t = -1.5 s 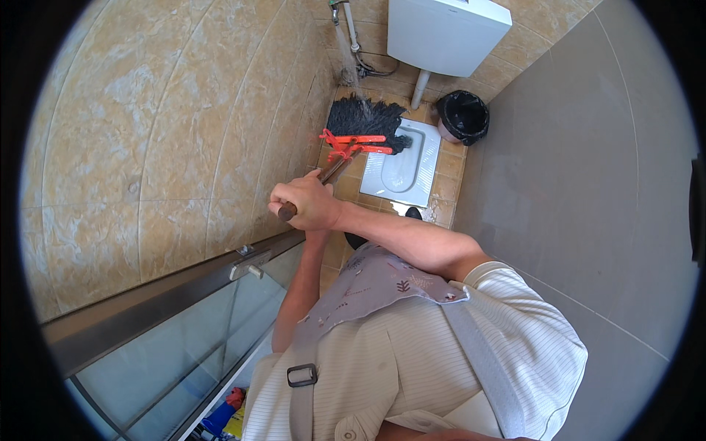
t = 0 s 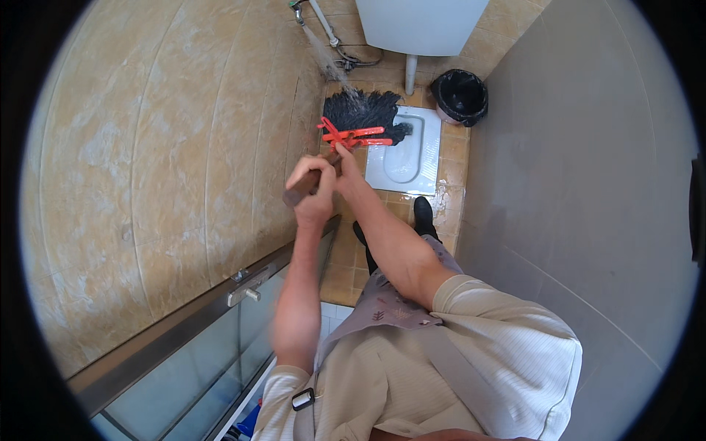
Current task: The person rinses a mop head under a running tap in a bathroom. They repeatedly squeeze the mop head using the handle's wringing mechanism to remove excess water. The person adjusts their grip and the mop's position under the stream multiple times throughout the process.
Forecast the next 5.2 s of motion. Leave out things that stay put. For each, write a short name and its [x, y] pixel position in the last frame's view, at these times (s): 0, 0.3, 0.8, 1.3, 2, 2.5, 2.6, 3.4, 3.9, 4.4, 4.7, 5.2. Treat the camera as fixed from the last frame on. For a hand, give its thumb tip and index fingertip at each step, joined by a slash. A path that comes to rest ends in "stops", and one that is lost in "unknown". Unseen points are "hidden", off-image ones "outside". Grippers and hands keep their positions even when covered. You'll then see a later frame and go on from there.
long wooden-handled mop with long red ribbon: [336, 150] [358, 149] [364, 141] [359, 131] [353, 154] [380, 157] [381, 157] [369, 137] [367, 145] [357, 149] [358, 153] [359, 156]
shorter wooden-handled mop with short red ribbon: [343, 155] [363, 153] [377, 148] [375, 136] [358, 158] [374, 159] [376, 158] [362, 131] [349, 136] [331, 154] [339, 160] [341, 167]
left hand: [327, 168]/[327, 171] [369, 189]/[363, 183] [341, 167]/[321, 167] [335, 229]/[300, 235] [351, 202]/[341, 193] [382, 258]/[371, 244] [383, 256]/[369, 240] [375, 254]/[369, 231] [332, 193]/[337, 181] [275, 208]/[288, 224] [333, 211]/[338, 215] [341, 222]/[344, 205]
right hand: [340, 143]/[329, 152] [355, 151]/[352, 158] [341, 126]/[336, 131] [319, 121]/[317, 128] [332, 159]/[330, 166] [348, 166]/[346, 167] [348, 165]/[346, 166] [347, 142]/[336, 142] [340, 156]/[329, 159] [341, 163]/[347, 164] [345, 164]/[352, 165] [348, 171]/[356, 173]

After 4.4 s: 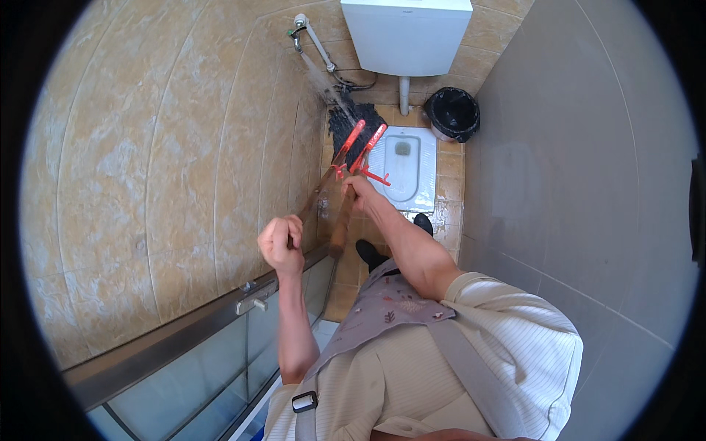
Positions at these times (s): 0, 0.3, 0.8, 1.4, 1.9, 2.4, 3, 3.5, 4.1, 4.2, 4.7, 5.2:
shorter wooden-handled mop with short red ribbon: [333, 169] [341, 176] stops
left hand: [282, 219]/[295, 233] [336, 223]/[341, 227] [343, 233]/[346, 217] [355, 229]/[353, 213] [358, 229]/[356, 213] stops

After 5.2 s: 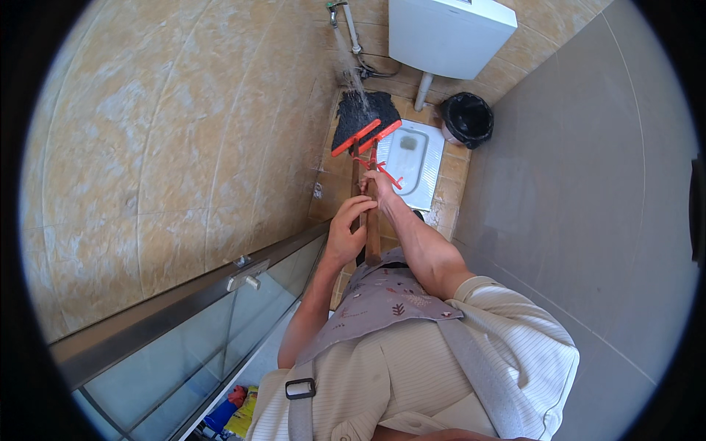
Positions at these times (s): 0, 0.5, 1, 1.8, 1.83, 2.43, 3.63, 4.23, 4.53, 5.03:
long wooden-handled mop with long red ribbon: [373, 163] [373, 164] [373, 164] [367, 164] [367, 162] [373, 156] [375, 154] [361, 171] [366, 175] [355, 174]
shorter wooden-handled mop with short red ribbon: [355, 164] [356, 165] [355, 164] [353, 162] [354, 160] [366, 143] [381, 150] [366, 167] stops
right hand: [364, 171]/[366, 178] [365, 171]/[367, 178] [365, 172]/[366, 179] [356, 172]/[352, 178] [355, 169]/[351, 175] [364, 143]/[357, 144] [345, 155]/[343, 159] [340, 184]/[340, 184] [354, 174]/[351, 175] [363, 187]/[353, 180]

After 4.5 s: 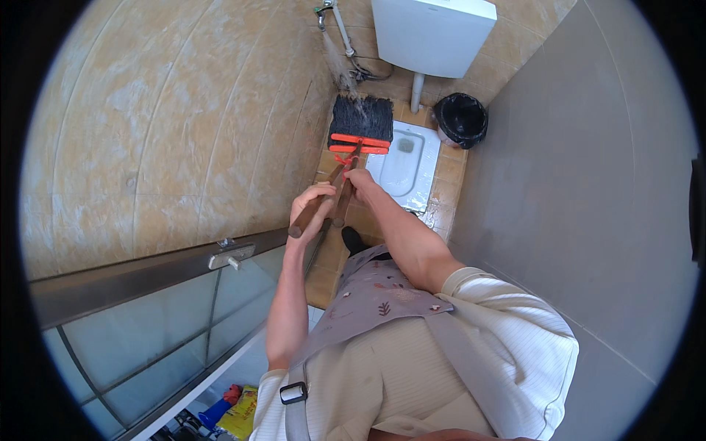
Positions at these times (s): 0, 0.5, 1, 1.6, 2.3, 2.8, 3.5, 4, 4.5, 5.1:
long wooden-handled mop with long red ribbon: [344, 164] [335, 164] [316, 163] [318, 150] [313, 151] [309, 159] [312, 162] stops
shorter wooden-handled mop with short red ribbon: [354, 160] [347, 158] [366, 131] [413, 128] [405, 125] [403, 127] [401, 130] [396, 131] [393, 142] [374, 164]
left hand: [331, 201]/[334, 194] [334, 176]/[333, 171] [287, 161]/[284, 159] [291, 138]/[287, 137] [291, 143]/[287, 141] [289, 157]/[286, 156] [291, 162]/[289, 161] [291, 164]/[288, 163] stops
right hand: [342, 169]/[339, 171] [346, 179]/[337, 172] [377, 128]/[379, 128] [480, 126]/[480, 131] [460, 118]/[456, 122] [457, 120]/[452, 123] [455, 124]/[450, 126] [442, 130]/[440, 132] [437, 153]/[436, 153] [401, 205]/[398, 199]

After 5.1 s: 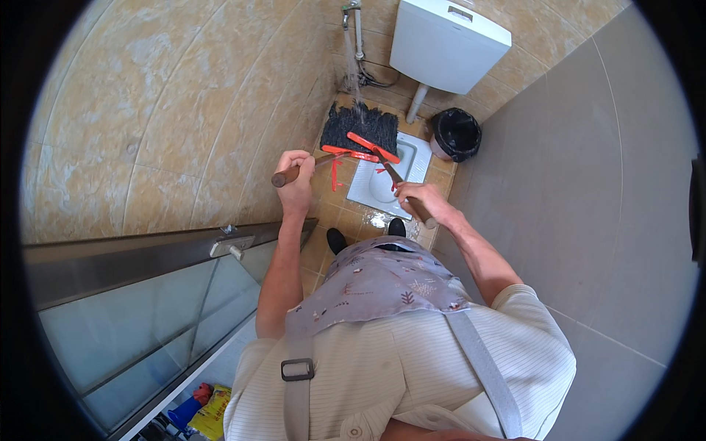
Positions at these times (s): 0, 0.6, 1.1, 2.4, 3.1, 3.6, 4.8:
shorter wooden-handled mop with short red ribbon: [386, 165] [370, 170] [368, 170] [369, 169] [369, 168] [370, 168] [332, 152]
left hand: [310, 158]/[307, 156] [311, 170]/[309, 169] [313, 172]/[310, 170] [316, 172]/[314, 171] [317, 176]/[315, 175] [320, 180]/[317, 179] [307, 182]/[294, 160]
right hand: [408, 207]/[407, 201] [369, 217]/[360, 210] [366, 216]/[356, 209] [363, 206]/[358, 198] [367, 207]/[358, 197] [364, 203]/[360, 195] [303, 171]/[298, 162]

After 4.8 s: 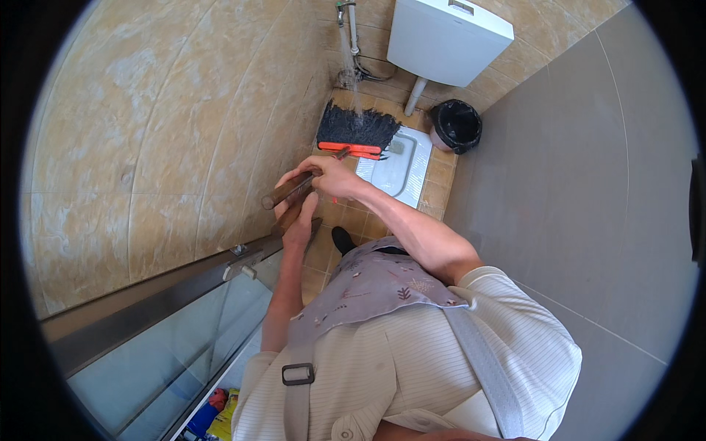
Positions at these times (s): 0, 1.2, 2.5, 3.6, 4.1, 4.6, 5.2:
long wooden-handled mop with long red ribbon: [328, 171] [343, 165] [409, 159] [410, 172] [417, 154] [410, 146] [389, 161]
shorter wooden-handled mop with short red ribbon: [336, 159] [348, 156] [402, 160] [403, 172] [410, 152] [404, 144] [383, 157]
left hand: [315, 194]/[298, 173] [344, 193]/[343, 187] [449, 220]/[454, 213] [450, 248]/[457, 230] [435, 238]/[436, 229] [419, 264]/[426, 252] [399, 237]/[405, 225]
right hand: [308, 181]/[301, 171] [337, 161]/[335, 173] [428, 170]/[423, 162] [405, 174]/[397, 178] [383, 148]/[381, 149] [374, 143]/[371, 151] [369, 174]/[368, 178]

